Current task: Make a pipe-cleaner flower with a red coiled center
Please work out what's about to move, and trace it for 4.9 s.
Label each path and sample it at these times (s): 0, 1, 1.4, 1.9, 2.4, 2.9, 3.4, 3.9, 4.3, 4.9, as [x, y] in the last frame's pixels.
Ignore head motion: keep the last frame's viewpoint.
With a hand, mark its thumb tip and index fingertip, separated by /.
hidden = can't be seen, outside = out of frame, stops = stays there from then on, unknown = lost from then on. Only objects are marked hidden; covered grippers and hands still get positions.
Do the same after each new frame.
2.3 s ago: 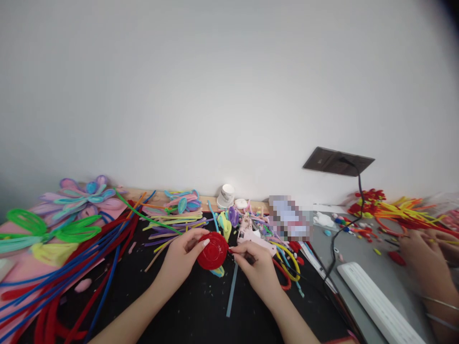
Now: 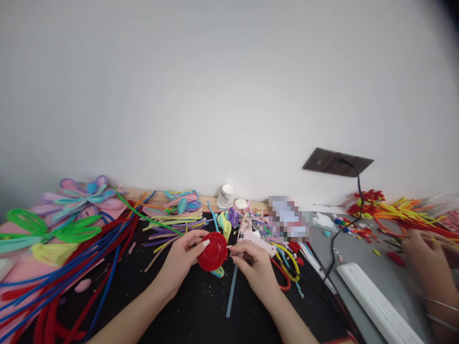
red coiled pipe-cleaner disc: [212, 251] [212, 255] [213, 262] [211, 260] [211, 259] [211, 260] [211, 260] [210, 266] [213, 274] [215, 276]
left hand: [210, 240]/[211, 235] [214, 245]/[211, 237] [218, 250]/[211, 241] [218, 257]/[215, 238] [217, 254]/[217, 238] [217, 254]/[218, 239] [217, 254]/[218, 239] [219, 259]/[218, 243] [221, 265]/[222, 252] [221, 264]/[223, 255]
right hand: [233, 256]/[228, 252] [232, 258]/[229, 256] [231, 260]/[228, 257] [233, 260]/[227, 254] [234, 261]/[225, 252] [232, 261]/[225, 252] [231, 262]/[225, 253] [232, 262]/[225, 255] [235, 262]/[228, 257] [259, 243]/[258, 232]

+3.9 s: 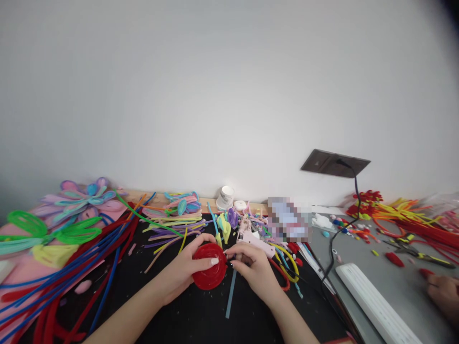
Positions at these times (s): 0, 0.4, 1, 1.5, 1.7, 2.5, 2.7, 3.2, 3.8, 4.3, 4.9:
red coiled pipe-cleaner disc: [209, 267] [212, 274] [215, 276] [211, 261] [210, 260] [212, 263] [214, 265] [215, 260] stops
pink hot glue gun: [253, 240] [253, 240] [252, 239] [258, 235] [300, 226] [346, 251] [361, 259] hidden hidden hidden hidden
left hand: [219, 259]/[217, 243] [220, 265]/[222, 253] [221, 264]/[222, 255] [211, 251]/[213, 239] [212, 248]/[213, 238] [213, 252]/[215, 241] [216, 254]/[217, 244] [216, 252]/[216, 240] stops
right hand: [231, 262]/[225, 256] [234, 262]/[227, 257] [258, 243]/[257, 233] [265, 248]/[265, 228] [298, 237]/[314, 224] unknown

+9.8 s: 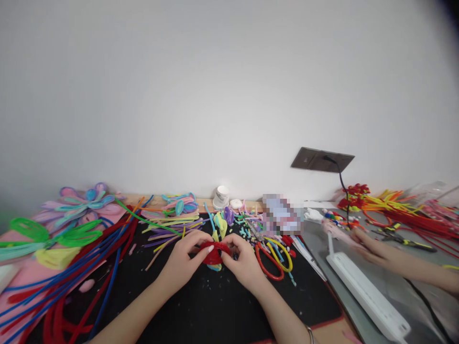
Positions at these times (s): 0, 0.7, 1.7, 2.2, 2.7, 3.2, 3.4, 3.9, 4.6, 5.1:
red coiled pipe-cleaner disc: [214, 252] [214, 252] [214, 253] [214, 253] [214, 253] [215, 248] [211, 239] [201, 231] [204, 248] [204, 241]
left hand: [210, 246]/[213, 245] [211, 246]/[213, 246] [211, 246]/[213, 247] [210, 246]/[214, 245] [212, 249]/[216, 244] [214, 247]/[214, 229] [210, 239]/[205, 223] [199, 229]/[197, 217] [200, 245]/[199, 233] [204, 243]/[203, 229]
right hand: [223, 253]/[220, 249] [223, 253]/[220, 249] [223, 254]/[220, 249] [224, 254]/[220, 250] [223, 253]/[220, 250] [224, 244]/[222, 243] [230, 238]/[226, 231] [226, 247]/[228, 256] [258, 241]/[259, 247] [278, 259]/[283, 261]

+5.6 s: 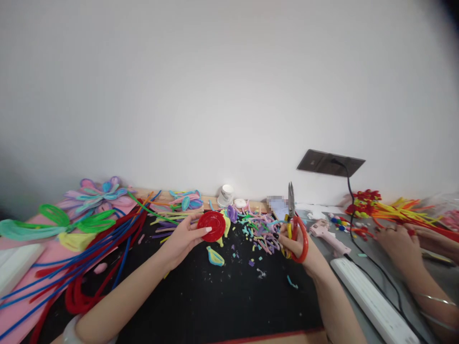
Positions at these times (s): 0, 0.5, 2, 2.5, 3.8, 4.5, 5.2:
scissors with red and yellow handles: [293, 225] [275, 219] [242, 234] [236, 238] [236, 238] [239, 235] [262, 229]
left hand: [211, 228]/[207, 214] [213, 228]/[209, 217] [214, 230]/[209, 223] [214, 231]/[209, 225] [213, 230]/[211, 222] stops
right hand: [277, 237]/[283, 235] [265, 225]/[275, 227] [246, 246]/[250, 235] [240, 247]/[246, 237] [241, 244]/[247, 242] [243, 245]/[249, 243] [255, 234]/[252, 235]

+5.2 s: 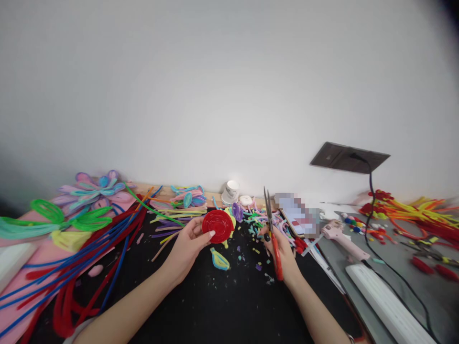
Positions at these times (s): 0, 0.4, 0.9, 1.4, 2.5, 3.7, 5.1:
red coiled pipe-cleaner disc: [217, 226] [216, 228] [216, 228] [211, 225] [215, 228] [206, 222] [210, 228]
scissors with red and yellow handles: [272, 232] [262, 233] [270, 228] [284, 229] [258, 237] [245, 240] [240, 240]
left hand: [215, 230]/[213, 221] [215, 230]/[212, 223] [213, 229]/[208, 222] [209, 226]/[203, 220] [214, 231]/[207, 221] [209, 227]/[202, 215] [215, 230]/[209, 219]
right hand: [264, 237]/[261, 237] [259, 240]/[265, 242] [268, 234]/[271, 230] [287, 224]/[262, 230] [257, 249]/[262, 241] [251, 251]/[255, 245] [244, 248]/[251, 244]

